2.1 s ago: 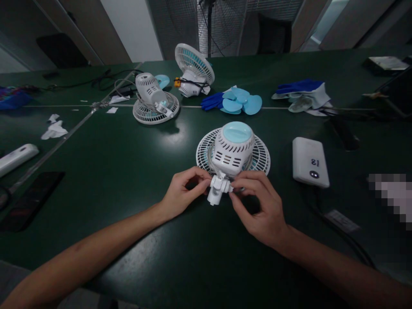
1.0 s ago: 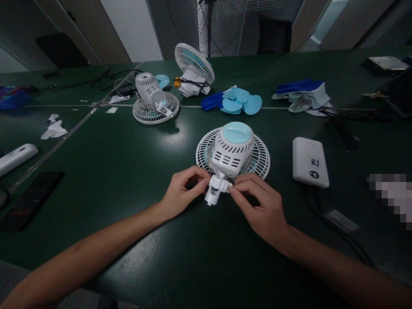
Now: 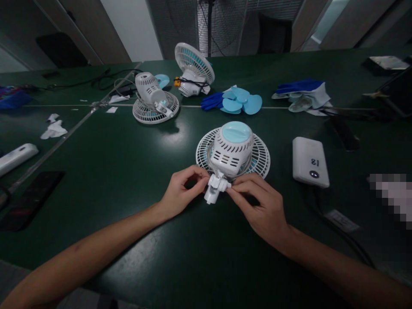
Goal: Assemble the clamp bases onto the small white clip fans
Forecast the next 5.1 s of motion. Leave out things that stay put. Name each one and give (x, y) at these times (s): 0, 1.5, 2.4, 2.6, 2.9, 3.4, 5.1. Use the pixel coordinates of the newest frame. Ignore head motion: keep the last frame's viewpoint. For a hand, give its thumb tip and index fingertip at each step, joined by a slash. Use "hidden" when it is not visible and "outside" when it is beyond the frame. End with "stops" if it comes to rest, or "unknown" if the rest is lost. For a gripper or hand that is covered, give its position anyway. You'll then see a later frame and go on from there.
white clip fan with blue rear cap: (232, 154) (231, 153) (231, 152) (231, 152) (230, 151) (223, 157) hidden
left hand: (209, 181)/(209, 181) (209, 182)/(209, 181) (208, 182)/(209, 182) (208, 181)/(209, 181) (205, 183)/(208, 177) (191, 180)/(199, 170) unknown
right hand: (232, 192)/(229, 192) (231, 193)/(229, 187) (232, 191)/(229, 190) (231, 194)/(229, 185) (232, 190)/(229, 192) (236, 196)/(234, 209) (235, 193)/(233, 206)

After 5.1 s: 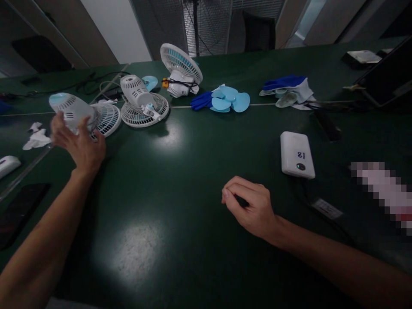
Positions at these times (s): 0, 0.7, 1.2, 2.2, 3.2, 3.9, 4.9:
white plastic clamp base connector: (153, 112) (153, 112) (155, 115) hidden hidden hidden (148, 121)
small light blue knob screw: hidden hidden hidden hidden (141, 113) (145, 112) (181, 163)
right hand: (226, 191)/(225, 204) (206, 212)/(198, 183) stops

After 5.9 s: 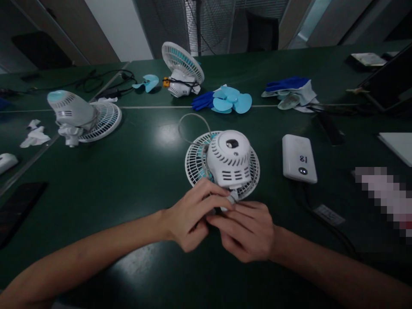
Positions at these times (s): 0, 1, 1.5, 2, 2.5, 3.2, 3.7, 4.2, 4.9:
white clip fan with open rear hole: (225, 163) (234, 169) (234, 169) (233, 165) (231, 163) stops
white plastic clamp base connector: (227, 204) (197, 204) (185, 195) (192, 198) (180, 197) (191, 191) (192, 191) (193, 192) (198, 199)
small light blue knob screw: (181, 164) (181, 164) (203, 233) (233, 226) (234, 195) (225, 193) (221, 187) (216, 188) (208, 189)
left hand: (207, 222)/(233, 208) (192, 209)/(192, 199) (179, 207)/(181, 216) (188, 209)/(192, 208) (187, 195)/(190, 189) (197, 201)/(198, 192) (193, 200)/(201, 192) (194, 200)/(202, 193) (199, 210)/(206, 200)
right hand: (222, 227)/(209, 218) (220, 249)/(204, 236) (208, 245)/(198, 238) (238, 224)/(223, 219) (227, 196)/(230, 191) (224, 202)/(224, 198) (232, 202)/(220, 194) (229, 207)/(215, 195) (220, 210)/(209, 190)

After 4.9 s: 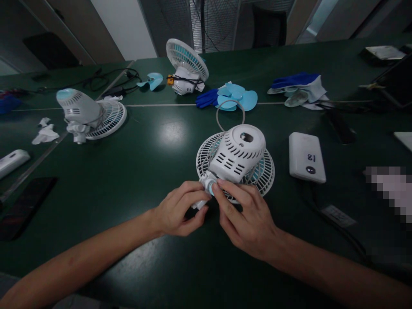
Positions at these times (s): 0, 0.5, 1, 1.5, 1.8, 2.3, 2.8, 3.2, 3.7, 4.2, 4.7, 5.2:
white plastic clamp base connector: (202, 196) (198, 189) (199, 187) (201, 192) (203, 193) (203, 191) (204, 190) (203, 192) (203, 197) (199, 193) stops
left hand: (203, 207)/(210, 197) (193, 197)/(197, 181) (207, 196)/(203, 165) (204, 207)/(209, 176) (206, 212)/(208, 175) (209, 201)/(211, 179) (212, 198)/(209, 182) (211, 196)/(212, 184) (205, 189)/(213, 184) (207, 194)/(212, 184) (208, 197)/(212, 183) (206, 190)/(211, 184)
right hand: (224, 208)/(213, 187) (225, 204)/(209, 186) (223, 203)/(206, 184) (226, 203)/(210, 182) (227, 202)/(209, 183) (224, 205)/(210, 182) (227, 201)/(218, 182) (227, 200)/(217, 184) (228, 200)/(217, 185) (228, 201)/(215, 182) (227, 202)/(217, 186) (227, 205)/(213, 195)

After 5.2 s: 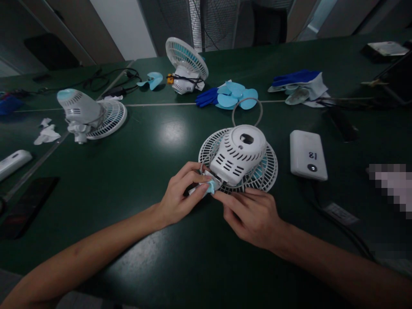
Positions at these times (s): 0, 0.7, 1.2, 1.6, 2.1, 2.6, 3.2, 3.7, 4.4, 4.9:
left hand: (206, 188)/(212, 182) (207, 190)/(213, 183) (213, 198)/(211, 182) (209, 194)/(212, 181) (207, 190)/(214, 181) (213, 199)/(212, 181) (208, 192)/(213, 181) (211, 194)/(213, 182) (209, 194)/(213, 182) (206, 189)/(213, 181)

